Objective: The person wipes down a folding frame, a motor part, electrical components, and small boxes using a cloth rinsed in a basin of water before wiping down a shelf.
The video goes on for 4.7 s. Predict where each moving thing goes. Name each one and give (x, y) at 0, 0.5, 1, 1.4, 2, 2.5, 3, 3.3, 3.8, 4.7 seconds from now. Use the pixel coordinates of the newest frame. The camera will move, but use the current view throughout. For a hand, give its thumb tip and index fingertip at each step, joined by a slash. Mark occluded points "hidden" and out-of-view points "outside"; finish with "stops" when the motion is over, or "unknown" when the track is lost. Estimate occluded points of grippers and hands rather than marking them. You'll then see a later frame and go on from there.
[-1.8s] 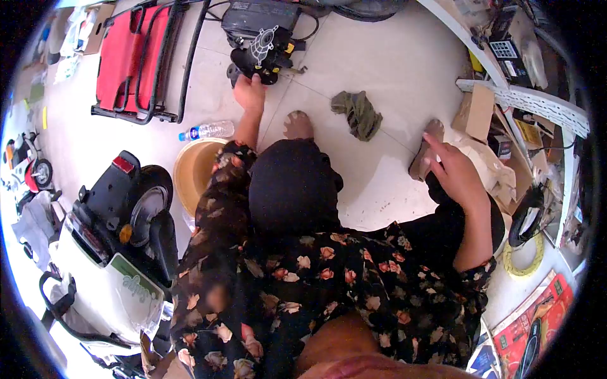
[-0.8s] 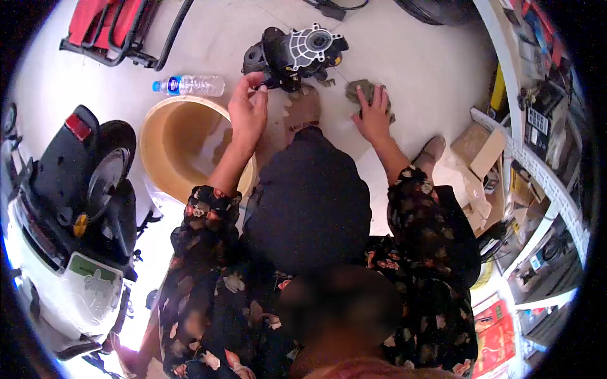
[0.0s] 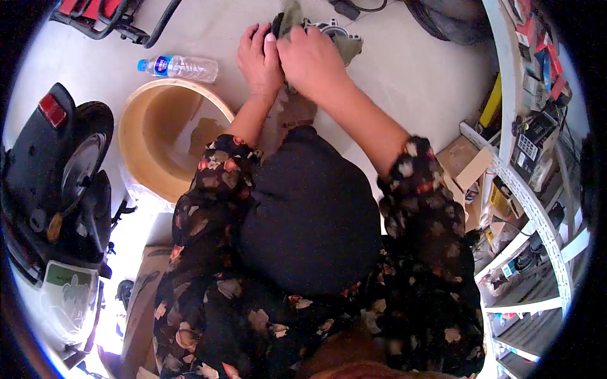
black motor part with metal flange: (305, 33) (293, 52) (315, 54) (299, 49) (309, 59) (291, 49) (307, 59) (300, 60) (336, 59) (337, 64)
olive green cloth: (337, 43) (305, 48) (373, 101) (351, 51) (359, 49) (295, 97) (258, 49) (239, 45) (285, 54) (294, 30)
left hand: (273, 39)/(269, 26) (280, 56)/(267, 45) (287, 55)/(276, 43) (292, 58)/(282, 45) (292, 56)/(285, 42) (260, 88)/(272, 74) (277, 33)/(264, 26) (284, 15)/(274, 13) (324, 78)/(324, 57) (325, 54)/(327, 39)
right hand: (292, 51)/(294, 43) (311, 17)/(317, 10) (376, 79)/(367, 70) (305, 65)/(308, 61) (334, 61)/(333, 54) (335, 67)/(331, 45) (343, 49)/(343, 33) (344, 52)/(344, 36) (364, 58)/(363, 47) (349, 39)/(351, 25)

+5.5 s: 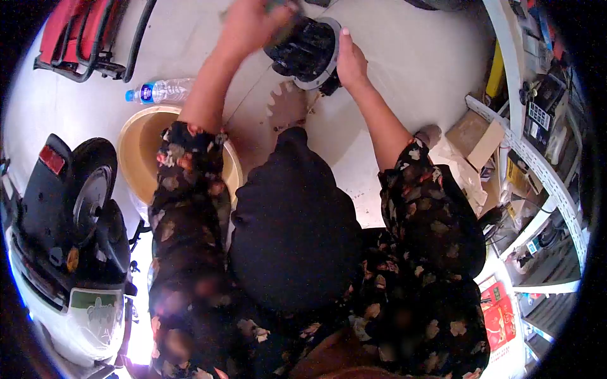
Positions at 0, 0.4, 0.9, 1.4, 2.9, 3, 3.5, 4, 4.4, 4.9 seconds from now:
black motor part with metal flange: (311, 52) (316, 55) (315, 45) (315, 45) (315, 45) (315, 45) (330, 54) (330, 63) (334, 59) (331, 57)
olive green cloth: (280, 19) (267, 11) (248, 1) (453, 61) (297, 59) (272, 64) (295, 43) (286, 68) (292, 65) (282, 68)
left hand: (290, 14)/(294, 5) outside outside (271, 1)/outside (289, 74)/(290, 57) (236, 69)/(246, 57) (283, 31)/(278, 29) (284, 66)/(278, 66) (290, 50)/(291, 57) (282, 66)/(291, 66)
right hand: (346, 29)/(334, 48) (341, 36)/(335, 48) (337, 48)/(361, 21) (495, 67)/(475, 33) (329, 69)/(313, 50) (335, 45)/(327, 28) (341, 39)/(336, 31) (349, 36)/(339, 25) (360, 40)/(348, 31) (368, 44)/(370, 20)

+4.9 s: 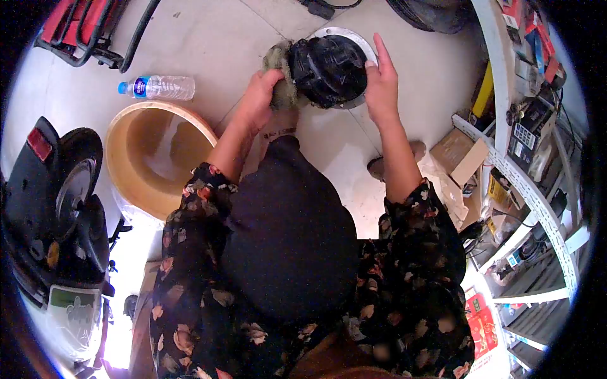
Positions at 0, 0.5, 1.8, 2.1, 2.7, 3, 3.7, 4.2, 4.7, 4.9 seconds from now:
black motor part with metal flange: (331, 69) (336, 70) (323, 103) (323, 100) (315, 87) (337, 79) stops
olive green cloth: (281, 76) (294, 72) (321, 62) (336, 52) (144, 172) (170, 154) (174, 171) (162, 184) (169, 166) (188, 154)
left hand: (282, 73)/(290, 75) (296, 88)/(297, 75) (330, 61)/(325, 46) (317, 57)/(330, 52) (122, 158)/(130, 146) (158, 176)/(141, 172) (176, 193)/(161, 175) (160, 202)/(155, 192) (153, 167)/(149, 159) (184, 160)/(170, 147)
right hand: (368, 60)/(373, 37) (375, 51)/(368, 48) (335, 91)/(354, 79) (335, 91)/(354, 79) (332, 88)/(351, 73) (336, 62)/(353, 35) (166, 145)/(185, 125) (160, 156)/(158, 171) (171, 148)/(184, 144) (182, 140)/(202, 118)

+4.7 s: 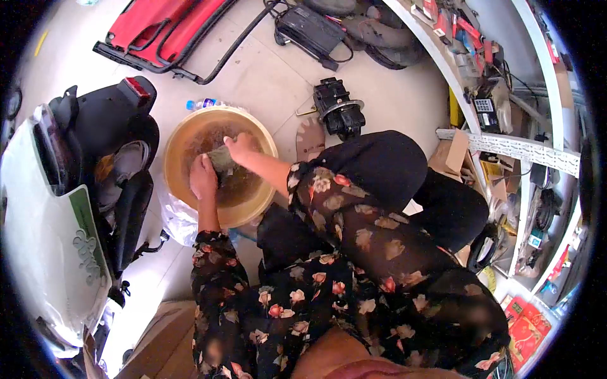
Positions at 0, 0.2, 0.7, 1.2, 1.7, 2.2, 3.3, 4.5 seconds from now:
olive green cloth: (221, 159) (233, 160) (228, 163) (219, 157) (224, 154) (231, 156) (225, 153) (222, 154)
left hand: (208, 156)/(204, 154) (226, 170)/(217, 158) (224, 174)/(222, 160) (218, 150)/(214, 151) (210, 154)/(200, 148) (225, 162)/(223, 149) (204, 154)/(196, 151) (216, 146)/(215, 149)
right hand: (229, 140)/(236, 145) (236, 139)/(249, 132) (230, 142)/(227, 144) (218, 142)/(213, 147) (229, 139)/(238, 143) (233, 128)/(235, 136) (243, 142)/(247, 137) (220, 137)/(212, 148)

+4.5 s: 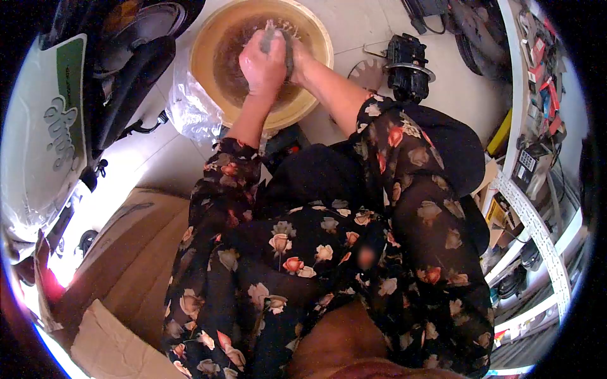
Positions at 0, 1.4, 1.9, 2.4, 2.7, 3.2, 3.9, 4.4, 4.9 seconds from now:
olive green cloth: (278, 47) (249, 32) (257, 42) (264, 50) (259, 45) (246, 61) (250, 45) (252, 43) (241, 59)
left hand: (279, 35)/(274, 39) (234, 54)/(232, 43) (248, 66)/(231, 49) (272, 64)/(259, 46) (253, 54)/(263, 48) (214, 48)/(237, 26) (266, 46)/(261, 44) (266, 46)/(255, 36) (241, 41)/(245, 27)
right hand: (282, 30)/(266, 37) (281, 24)/(284, 17) (281, 48)/(271, 21) (272, 52)/(263, 18) (262, 66)/(263, 38) (239, 54)/(230, 60) (233, 78)/(249, 67) (242, 78)/(262, 64) (235, 83)/(248, 68)

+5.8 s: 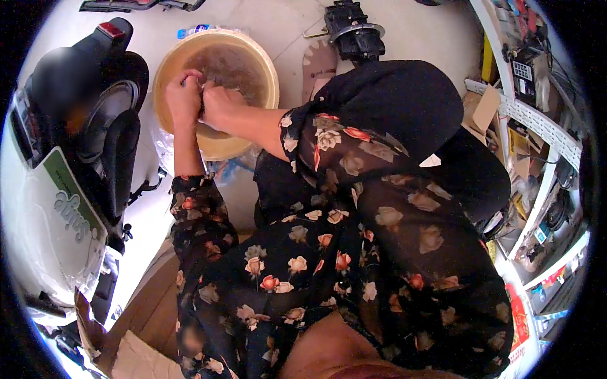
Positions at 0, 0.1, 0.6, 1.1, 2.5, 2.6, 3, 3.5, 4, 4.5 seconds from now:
black motor part with metal flange: (354, 32) (354, 32) (354, 32) (354, 32) (354, 32) (354, 32) (354, 32) (354, 32) (349, 39) (337, 43)
olive green cloth: (199, 95) (199, 93) (202, 42) outside (461, 65) (454, 53) (436, 15) (403, 8) (371, 66) (363, 70)
left hand: (193, 77)/(199, 76) (189, 72)/(194, 68) (164, 32)/(186, 24) outside (498, 9)/(496, 9) (502, 8)/(497, 8) unknown
right hand: (199, 119)/(212, 94) (201, 113)/(213, 89) (188, 29)/(196, 31) unknown

